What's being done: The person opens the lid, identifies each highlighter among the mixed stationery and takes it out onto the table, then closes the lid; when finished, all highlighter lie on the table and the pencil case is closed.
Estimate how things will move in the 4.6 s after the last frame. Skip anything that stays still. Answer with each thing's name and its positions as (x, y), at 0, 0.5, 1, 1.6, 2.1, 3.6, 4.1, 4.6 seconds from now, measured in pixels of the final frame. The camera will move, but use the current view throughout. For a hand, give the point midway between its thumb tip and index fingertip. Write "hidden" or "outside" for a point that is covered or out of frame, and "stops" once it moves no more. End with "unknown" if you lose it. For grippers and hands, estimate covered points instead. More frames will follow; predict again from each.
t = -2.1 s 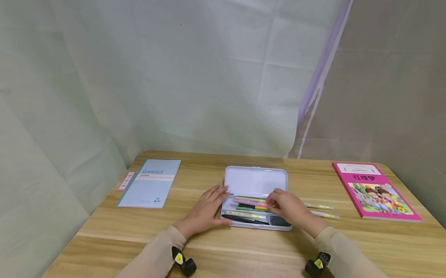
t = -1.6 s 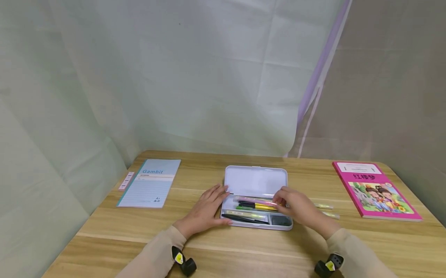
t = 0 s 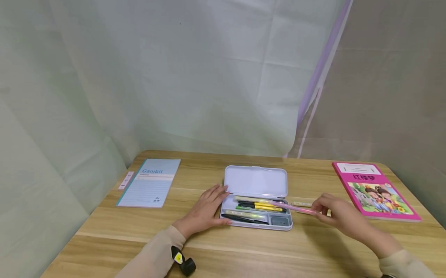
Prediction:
pink highlighter: (296, 208) (307, 213) (312, 218) (319, 221) (318, 219) (324, 221) stops
right hand: (306, 214) (316, 220) (322, 224) (332, 227) (329, 225) (331, 201) (322, 195) (300, 192)

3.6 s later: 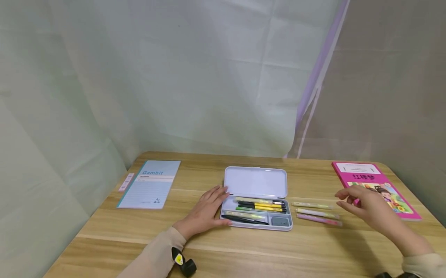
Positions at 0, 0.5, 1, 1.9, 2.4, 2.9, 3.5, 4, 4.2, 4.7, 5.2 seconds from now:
pale yellow highlighter: (254, 200) (254, 200) (254, 200) (254, 200) (254, 200) (254, 200) (255, 201) (257, 200) (260, 199) (272, 201) (284, 203)
right hand: (331, 201) (322, 195) (299, 192) (267, 199) (262, 203) (260, 205) (261, 205) (264, 202) (266, 202) (278, 204) (291, 207)

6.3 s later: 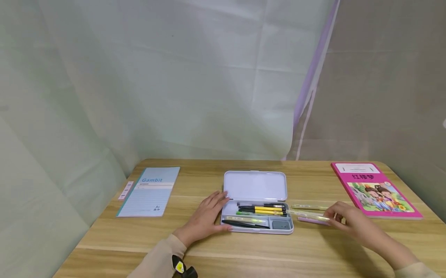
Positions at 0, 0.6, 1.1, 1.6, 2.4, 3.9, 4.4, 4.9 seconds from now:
pale yellow highlighter: (309, 214) (318, 224) (320, 229) (322, 229) (327, 232) stops
right hand: (320, 220) (331, 230) (332, 235) (332, 234) (335, 230) (302, 213) (275, 218) (260, 222)

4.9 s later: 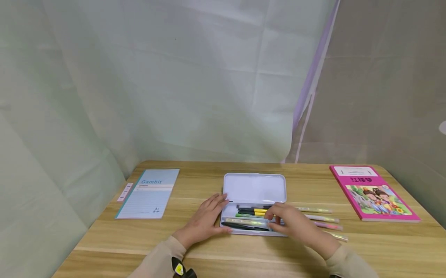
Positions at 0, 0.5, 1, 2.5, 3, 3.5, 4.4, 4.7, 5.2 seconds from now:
pale yellow highlighter: (246, 222) (246, 222) (245, 222) (246, 223) (247, 222) (251, 220) (268, 219) (277, 221) (292, 228)
right hand: (259, 224) (254, 225) (252, 226) (254, 227) (255, 225) (258, 223) (278, 222) (287, 224) (303, 231)

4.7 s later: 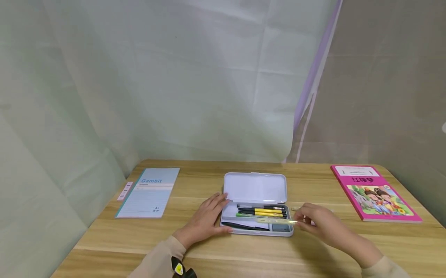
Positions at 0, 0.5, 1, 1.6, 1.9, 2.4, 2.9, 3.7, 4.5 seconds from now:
pale yellow highlighter: (277, 221) (293, 228) (305, 234) (320, 241) (324, 243) (323, 240) (322, 239) (322, 238) hidden
right hand: (288, 224) (304, 232) (315, 238) (334, 248) (338, 250) (338, 247) (336, 247) (334, 247) unknown

